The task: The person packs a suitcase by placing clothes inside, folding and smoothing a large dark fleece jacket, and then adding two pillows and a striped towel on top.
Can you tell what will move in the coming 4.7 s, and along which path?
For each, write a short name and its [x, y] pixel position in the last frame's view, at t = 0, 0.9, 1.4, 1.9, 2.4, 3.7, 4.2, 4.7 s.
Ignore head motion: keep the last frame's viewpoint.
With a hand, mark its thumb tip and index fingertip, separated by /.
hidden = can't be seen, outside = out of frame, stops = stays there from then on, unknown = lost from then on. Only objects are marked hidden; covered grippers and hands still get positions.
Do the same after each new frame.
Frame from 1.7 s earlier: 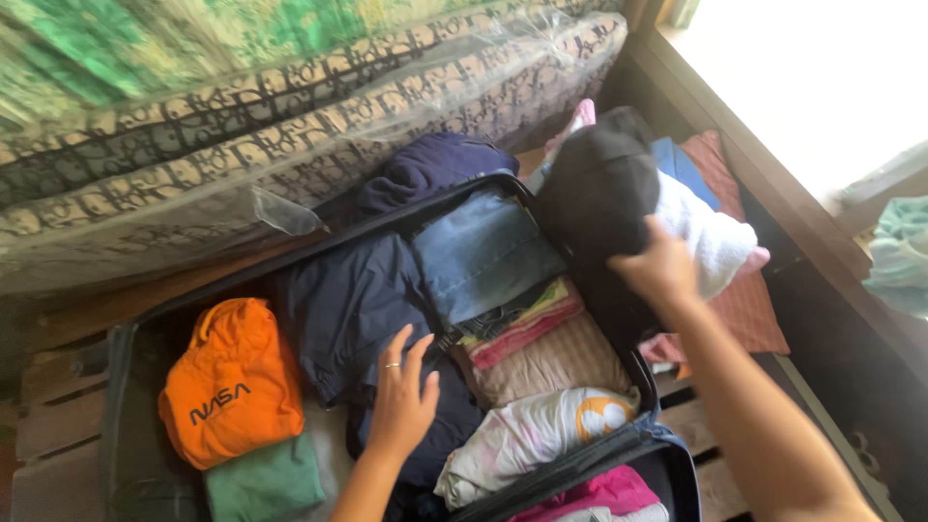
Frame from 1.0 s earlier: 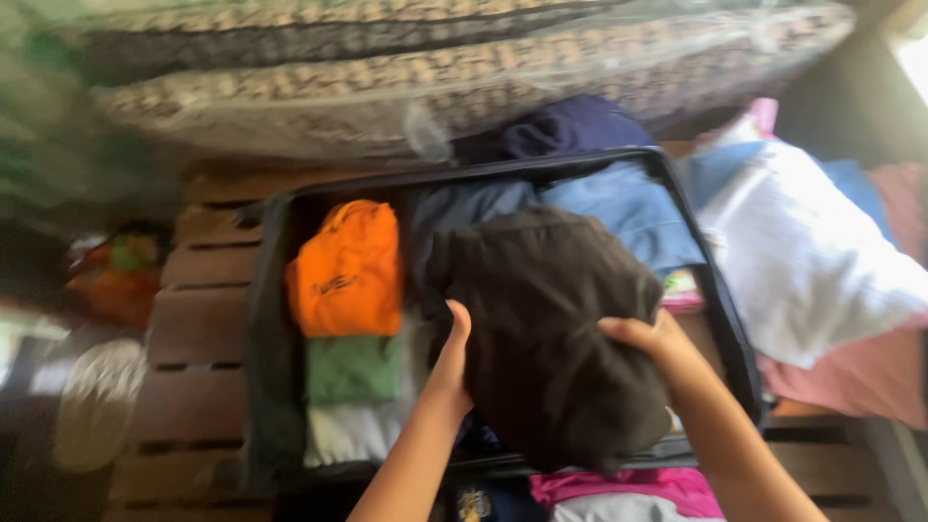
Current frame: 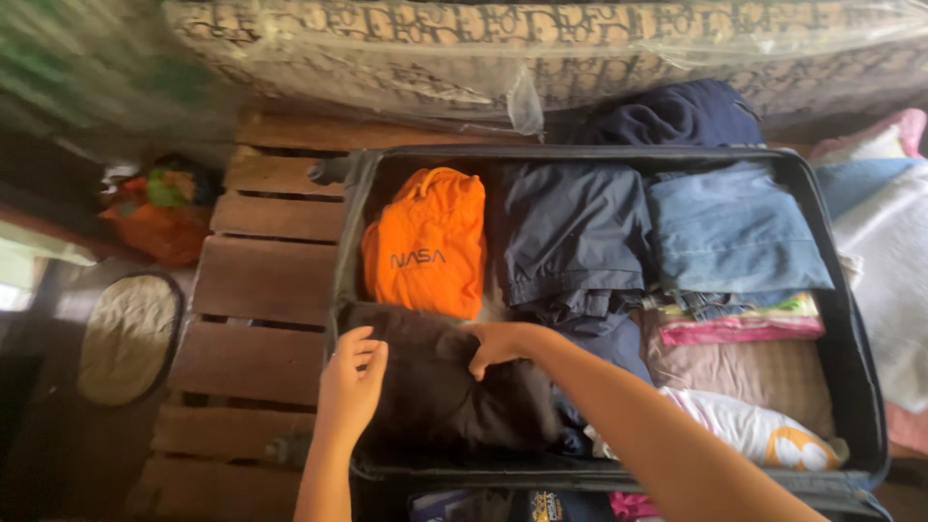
folded black garment: [450, 384] [481, 383] stops
folded white towel: [892, 283] [892, 283] [892, 283] outside [851, 292] [477, 245] [495, 237] [495, 237]
left hand: [383, 348]/[370, 329] [430, 330]/[416, 314] [582, 351]/[591, 350] [574, 362]/[579, 365] [579, 315]/[551, 251] [463, 263]/[444, 205] [514, 244]/[495, 206] [519, 259]/[511, 229]
right hand: [479, 380]/[458, 342] [633, 349]/[630, 335] [917, 392]/[872, 391] outside outside [537, 312]/[525, 256] [600, 289]/[594, 263] [903, 338]/[893, 356]

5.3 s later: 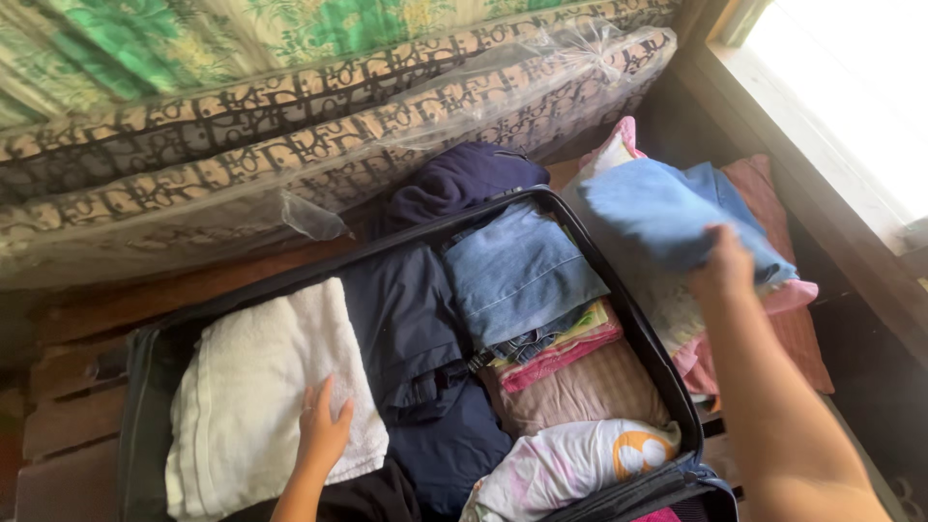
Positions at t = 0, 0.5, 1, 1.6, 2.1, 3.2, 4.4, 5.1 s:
folded light blue towel: [679, 218] [567, 301] [256, 480] [239, 390] [205, 404] [100, 467] outside outside
navy fleece jacket: [461, 183] [461, 183] [461, 183] [461, 183] [461, 183] [461, 183] [470, 203] [451, 164]
left hand: [351, 404]/[329, 377] [362, 372]/[392, 353] [238, 456]/[259, 426] [247, 459]/[205, 453] [237, 433]/[185, 418] [314, 443]/[288, 414] [349, 427]/[307, 379] [360, 394]/[294, 353]
right hand: [719, 222]/[708, 226] [660, 226]/[648, 199] [402, 359]/[391, 320] [383, 415]/[392, 362] [394, 415]/[395, 378] [376, 472]/[358, 438] [451, 231]/[452, 190] [538, 188]/[546, 180]

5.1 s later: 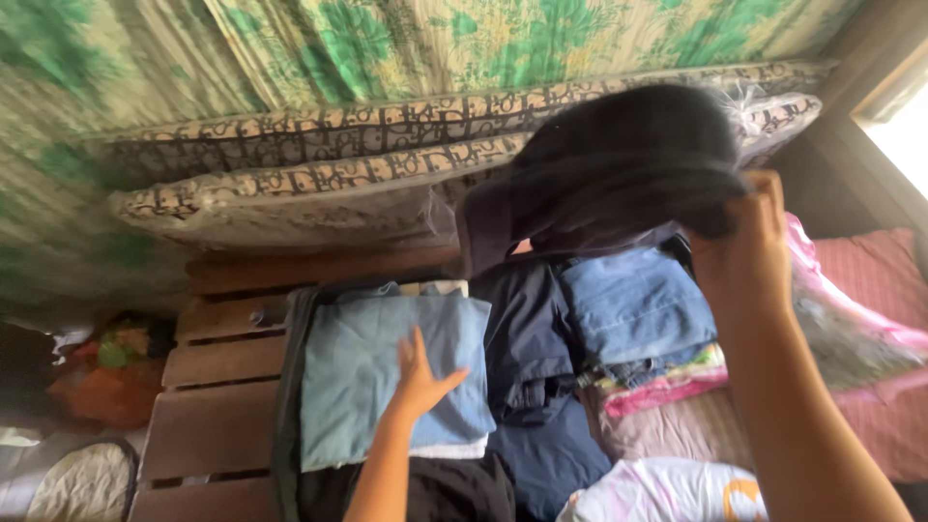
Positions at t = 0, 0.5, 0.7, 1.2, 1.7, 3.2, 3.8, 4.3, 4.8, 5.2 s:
navy fleece jacket: [609, 174] [461, 384] [484, 438] [495, 429] [494, 434] [548, 396] [537, 395] [536, 375] [537, 397] [547, 395]
left hand: [466, 373]/[411, 325] [347, 363]/[349, 348] [284, 432]/[291, 412] [408, 413]/[359, 382] [317, 445]/[305, 422] [239, 319]/[249, 331] [461, 442]/[465, 424] [523, 453]/[508, 422] [483, 439]/[485, 436] [486, 428]/[502, 417]
right hand: [721, 197]/[729, 191] [676, 480]/[635, 413] [630, 464]/[623, 435] [620, 410]/[650, 381] [679, 388]/[658, 385] [910, 311]/[866, 292] [513, 449]/[500, 441] [531, 396]/[529, 381] [527, 461]/[540, 421] [533, 431]/[520, 415]

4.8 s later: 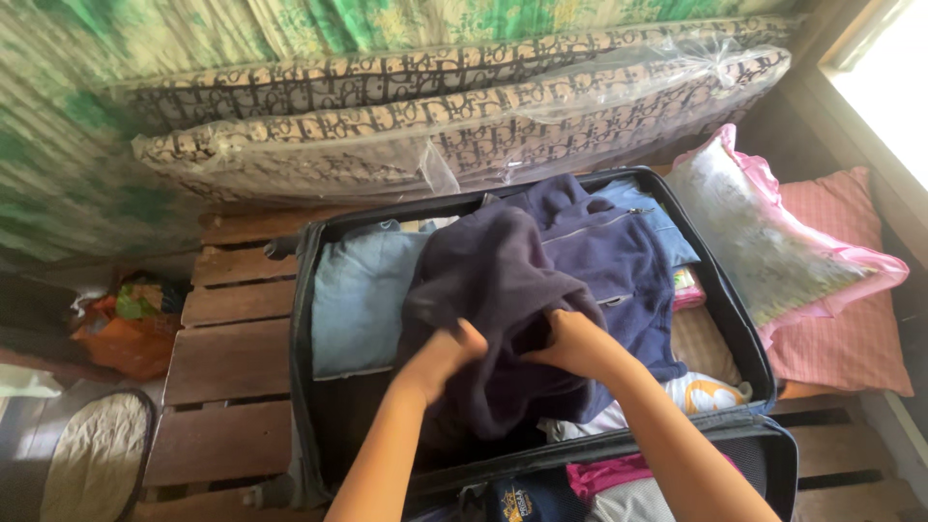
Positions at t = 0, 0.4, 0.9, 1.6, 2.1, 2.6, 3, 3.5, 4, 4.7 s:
navy fleece jacket: [534, 302] [543, 300] [540, 309] [550, 303] [540, 302] [545, 300] [542, 306] [548, 303] stops
left hand: [487, 332]/[489, 335] [490, 316]/[504, 312] [504, 334]/[489, 315] [497, 315]/[511, 314] [528, 355]/[510, 316] [524, 344]/[533, 334] [525, 334]/[512, 324] [564, 388]/[567, 352] [514, 330]/[516, 316] [530, 337]/[534, 316]
right hand: [525, 355]/[536, 326] [530, 337]/[519, 327] [533, 332]/[526, 327] [536, 347]/[527, 342] [540, 325]/[531, 312] [526, 353]/[519, 359] [527, 315]/[522, 309] [528, 341]/[522, 333] [532, 359]/[522, 358] [523, 345]/[509, 334]

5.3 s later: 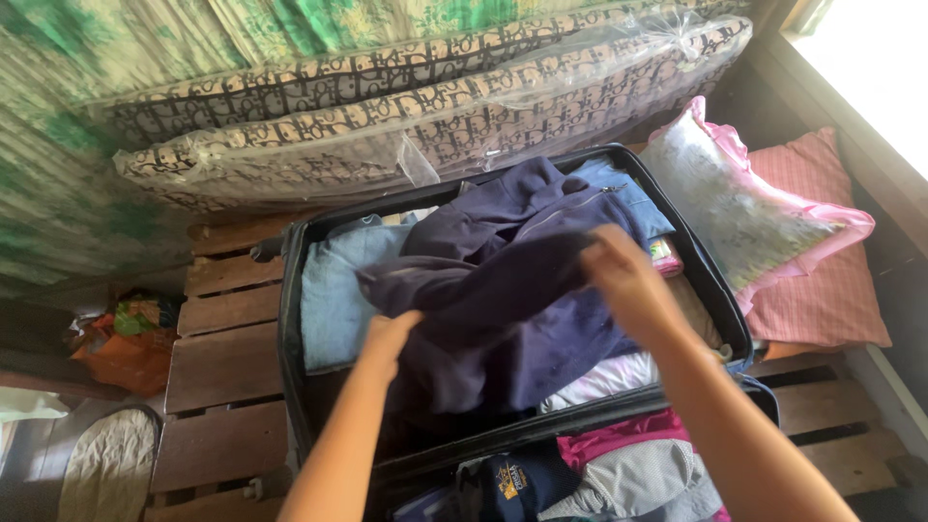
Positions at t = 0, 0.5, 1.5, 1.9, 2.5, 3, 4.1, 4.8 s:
navy fleece jacket: [500, 287] [490, 292] [481, 290] stops
left hand: [422, 312]/[415, 319] [316, 303]/[301, 304] [488, 324]/[499, 326] [477, 331]/[477, 336] [487, 332]/[508, 352] [507, 370]/[500, 349] [489, 343]/[495, 326] [495, 353]/[496, 345]
right hand: [584, 256]/[574, 247] [772, 240]/[774, 229] [523, 352]/[511, 337] [536, 330]/[546, 328] [525, 353]/[530, 337] [548, 334]/[541, 332] [554, 322]/[526, 331] [551, 327]/[542, 316]

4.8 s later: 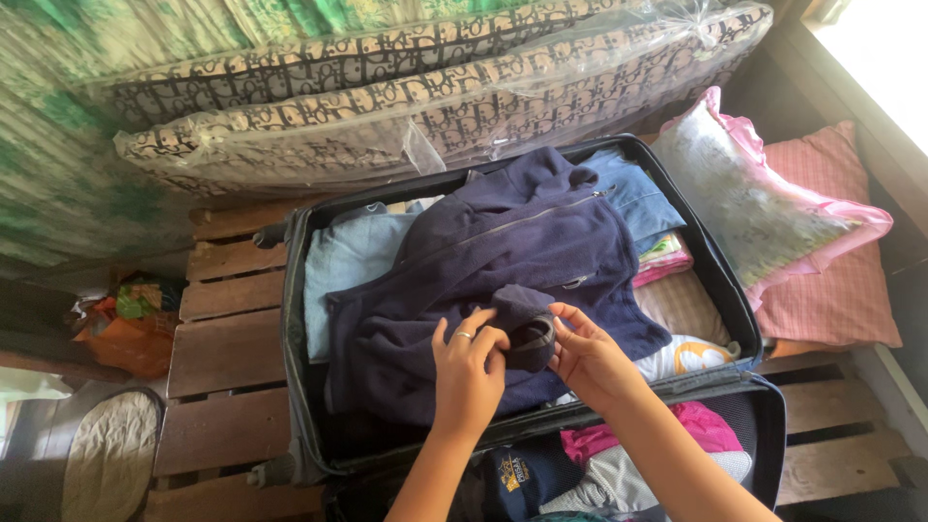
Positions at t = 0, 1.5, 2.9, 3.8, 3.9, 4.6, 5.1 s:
navy fleece jacket: [486, 283] [497, 284] [482, 280] [470, 274] [470, 273] [486, 225] [504, 292]
left hand: [500, 345]/[502, 337] [417, 297]/[407, 275] [379, 207]/[354, 188] [448, 269]/[451, 234] [447, 264]/[451, 227] [314, 217]/[296, 183] [373, 323]/[389, 310]
right hand: [558, 320]/[549, 308] [544, 339]/[543, 329] [551, 250]/[555, 243] [479, 246]/[445, 209] [488, 242]/[455, 213] [661, 124]/[672, 125] [606, 292]/[606, 293]

